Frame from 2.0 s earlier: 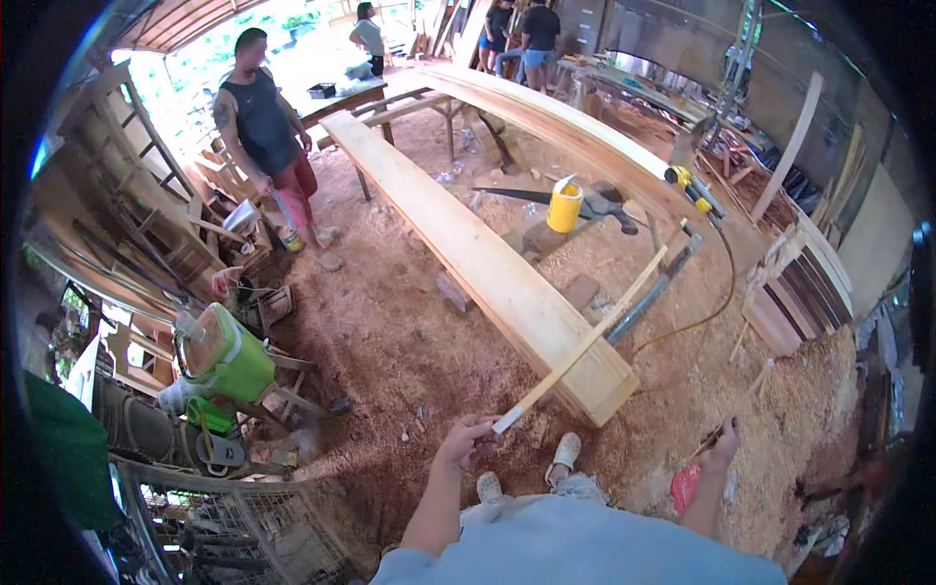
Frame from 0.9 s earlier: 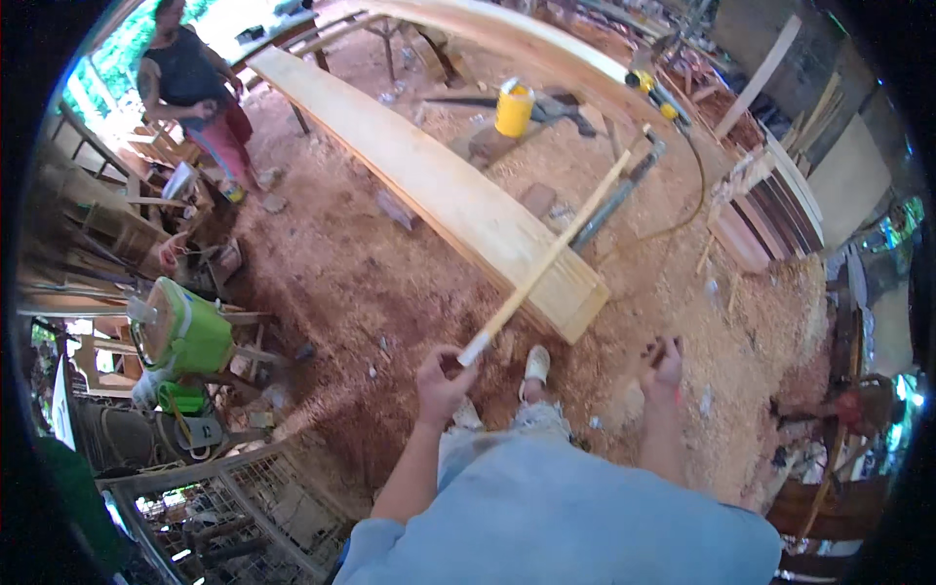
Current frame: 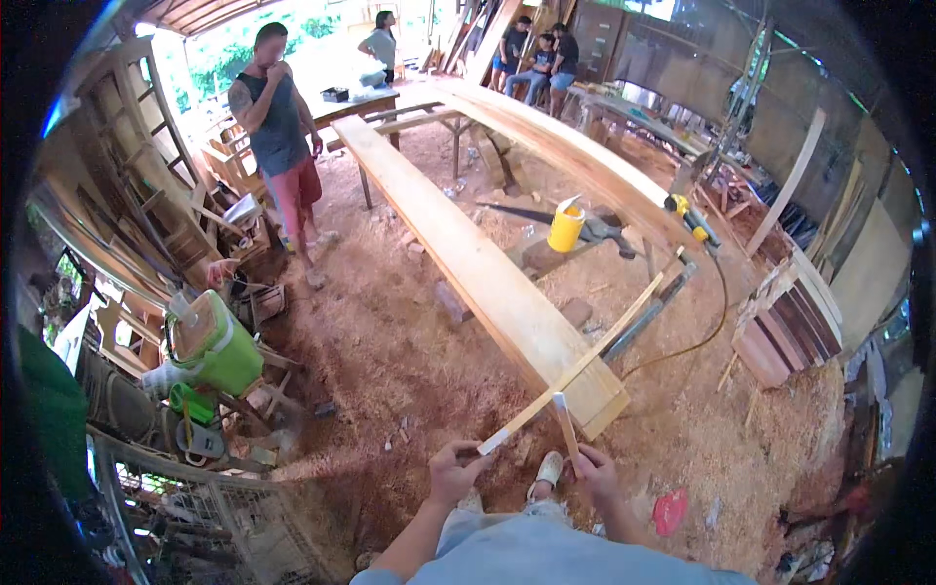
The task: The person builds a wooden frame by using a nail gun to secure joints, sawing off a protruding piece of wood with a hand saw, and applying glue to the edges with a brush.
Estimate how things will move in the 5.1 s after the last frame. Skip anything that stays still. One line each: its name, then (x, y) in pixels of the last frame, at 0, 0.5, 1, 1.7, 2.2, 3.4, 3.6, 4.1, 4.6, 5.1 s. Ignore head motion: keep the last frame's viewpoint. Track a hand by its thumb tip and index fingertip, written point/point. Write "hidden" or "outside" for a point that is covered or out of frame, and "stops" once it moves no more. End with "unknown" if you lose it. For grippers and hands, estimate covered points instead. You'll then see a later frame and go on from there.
long thin wooden strip: (582, 363) (584, 360) (583, 359) (585, 350) (571, 346) (596, 326) (570, 345) (551, 375) (565, 363) (561, 367)
short wooden glue stick: (569, 436) (578, 436) (576, 443) (557, 419) (557, 418) (576, 420) (573, 418) (563, 428) (551, 440) (551, 449)
left hand: (487, 458)/(478, 448) (479, 451)/(480, 445) (476, 453)/(476, 446) (462, 453)/(467, 442) (463, 433)/(465, 428) (437, 409)/(441, 404) (450, 420)/(452, 419) (442, 428)/(451, 432) (461, 430)/(468, 432) (453, 435)/(459, 433)
right hand: (577, 453)/(569, 448) (583, 449)/(578, 440) (582, 445)/(574, 438) (569, 426)/(558, 421) (562, 424)/(554, 417) (579, 443)/(575, 434) (574, 433)/(568, 426) (571, 450)/(569, 439) (556, 458)/(560, 444) (568, 468)/(565, 454)

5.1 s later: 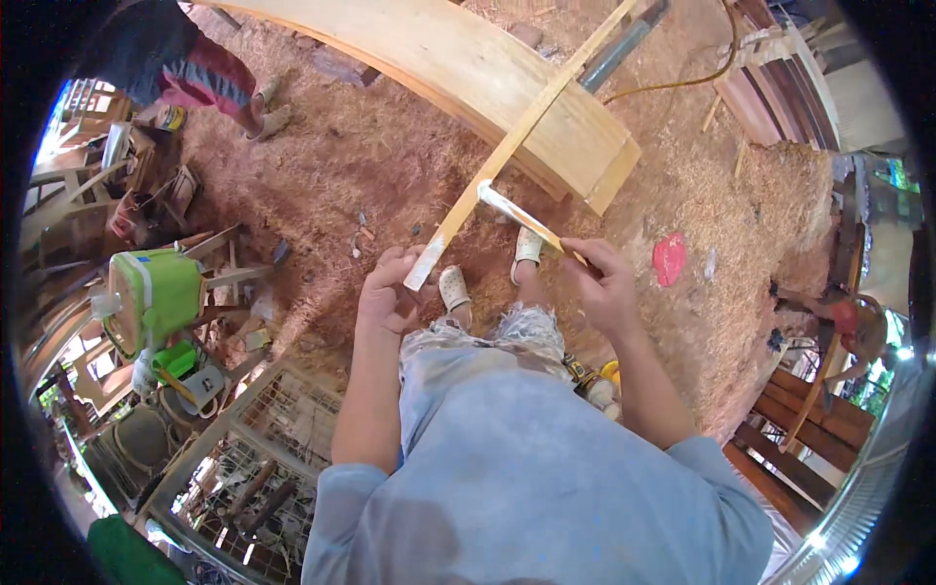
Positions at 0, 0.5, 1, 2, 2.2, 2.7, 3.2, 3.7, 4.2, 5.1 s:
short wooden glue stick: (544, 234) (555, 231) (543, 245) (544, 251) (556, 227) (520, 272) (547, 237) (547, 256) (504, 302) (529, 99)
left hand: (405, 251)/(412, 241) (415, 253)/(417, 247) (416, 252)/(422, 244) (418, 252)/(415, 250) (418, 249)/(416, 249) (418, 244)/(425, 239) (381, 241)/(395, 241) (354, 307)/(372, 308) (361, 306)/(381, 308) (396, 277)/(400, 277)
right hand: (573, 259)/(566, 239) (578, 251)/(569, 231) (570, 252)/(560, 236) (560, 263)/(551, 245) (567, 242)/(559, 222) (544, 279)/(535, 264) (563, 265)/(554, 247) (560, 266)/(550, 246) (527, 309)/(517, 290) (570, 119)/(556, 97)

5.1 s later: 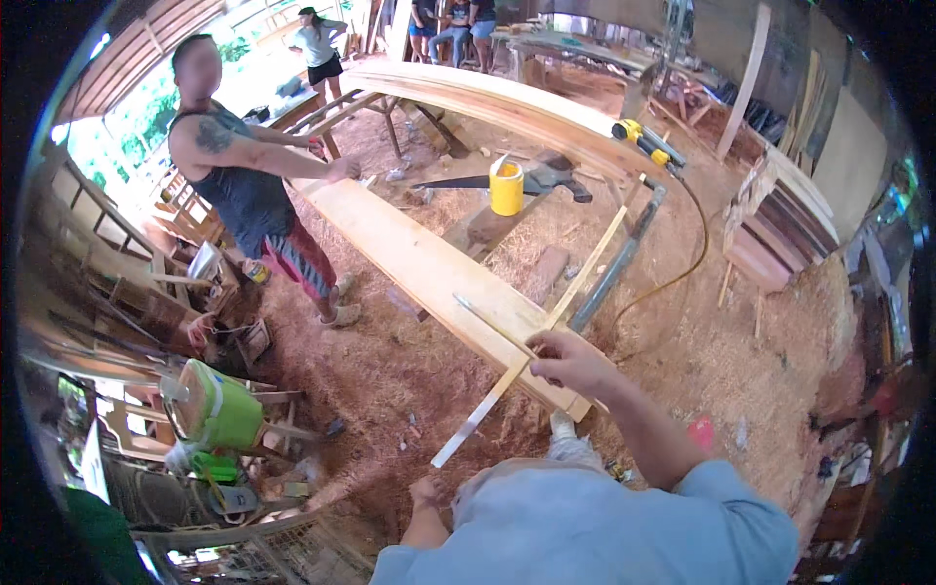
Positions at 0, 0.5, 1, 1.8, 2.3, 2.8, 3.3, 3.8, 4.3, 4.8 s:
long thin wooden strip: (548, 325) (548, 325) (548, 325) (548, 325) (548, 325) (574, 321) (572, 360) (618, 296) (616, 301) (632, 295)
short wooden glue stick: (521, 345) (596, 229) (539, 155) (530, 153) stops
left hand: (434, 467)/(437, 468) (479, 485)/(478, 491) (525, 527)/(526, 533) (447, 491)/(448, 483) (420, 468)/(413, 458) (439, 518)/(424, 512) (507, 542)/(495, 543) (523, 493)/(525, 491) (544, 450)/(545, 450) (548, 434)/(551, 440)
right hand: (545, 358)/(540, 340) (610, 235)/(604, 230) (546, 145)/(545, 145) (670, 225)/(665, 231) (756, 278)/(753, 284) (644, 230)/(633, 247) (613, 234)/(607, 242) (639, 226)/(641, 232) (634, 240)/(634, 247) (648, 240)/(652, 245)

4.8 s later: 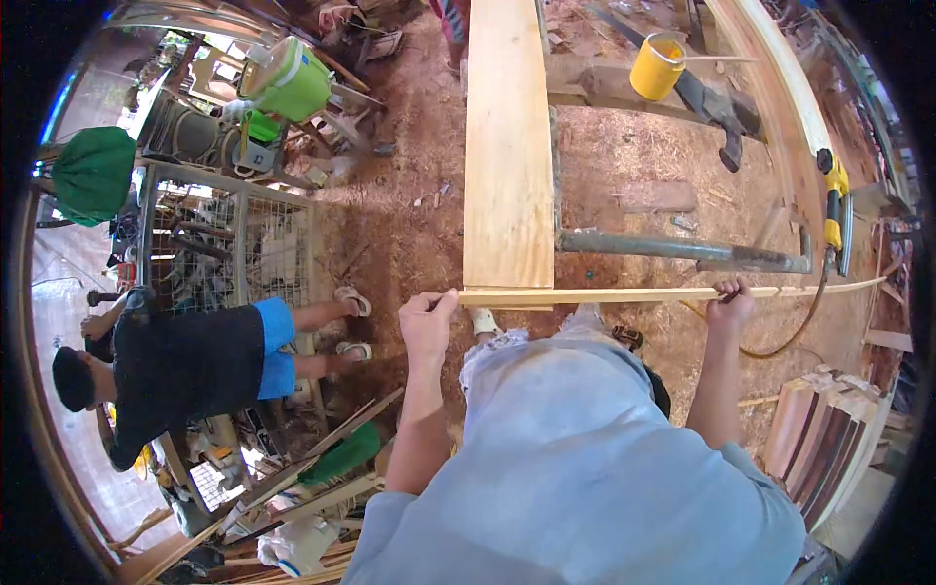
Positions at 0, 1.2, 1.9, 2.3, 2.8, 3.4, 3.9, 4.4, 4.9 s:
long thin wooden strip: (680, 294) (684, 308) (709, 300) (705, 301) (709, 299) (714, 300) (710, 299) (726, 300) (718, 298)
left hand: (449, 290)/(449, 298) (460, 292)/(456, 288) (463, 290)/(459, 283) stops
right hand: (742, 275)/(739, 284) (736, 293)/(735, 298) (735, 279)/(730, 284) (718, 280)/(713, 283) (628, 290)/(621, 296) unknown

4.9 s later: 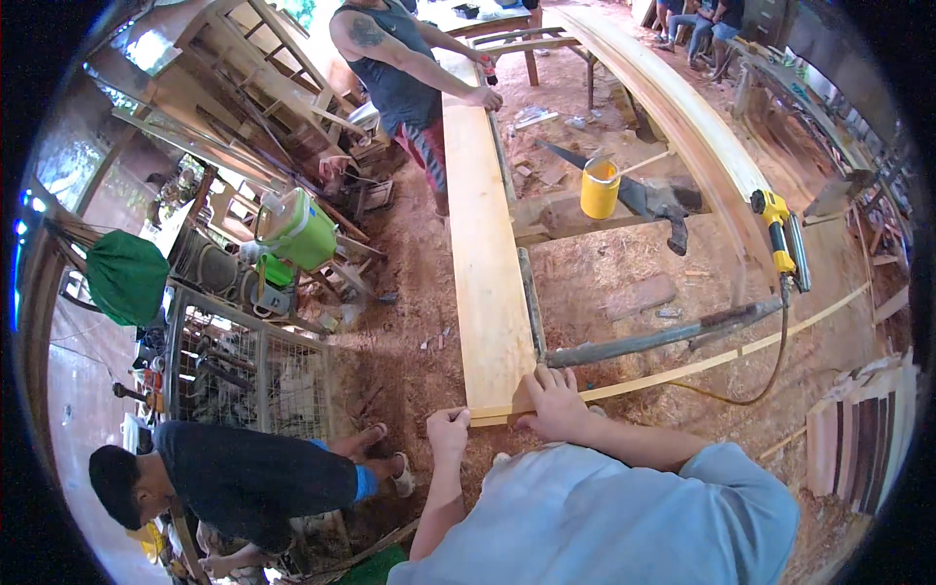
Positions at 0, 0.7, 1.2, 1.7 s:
left hand: (464, 409)/(462, 406) (475, 409)/(475, 409) (493, 408)/(481, 408) (495, 400)/(488, 401)

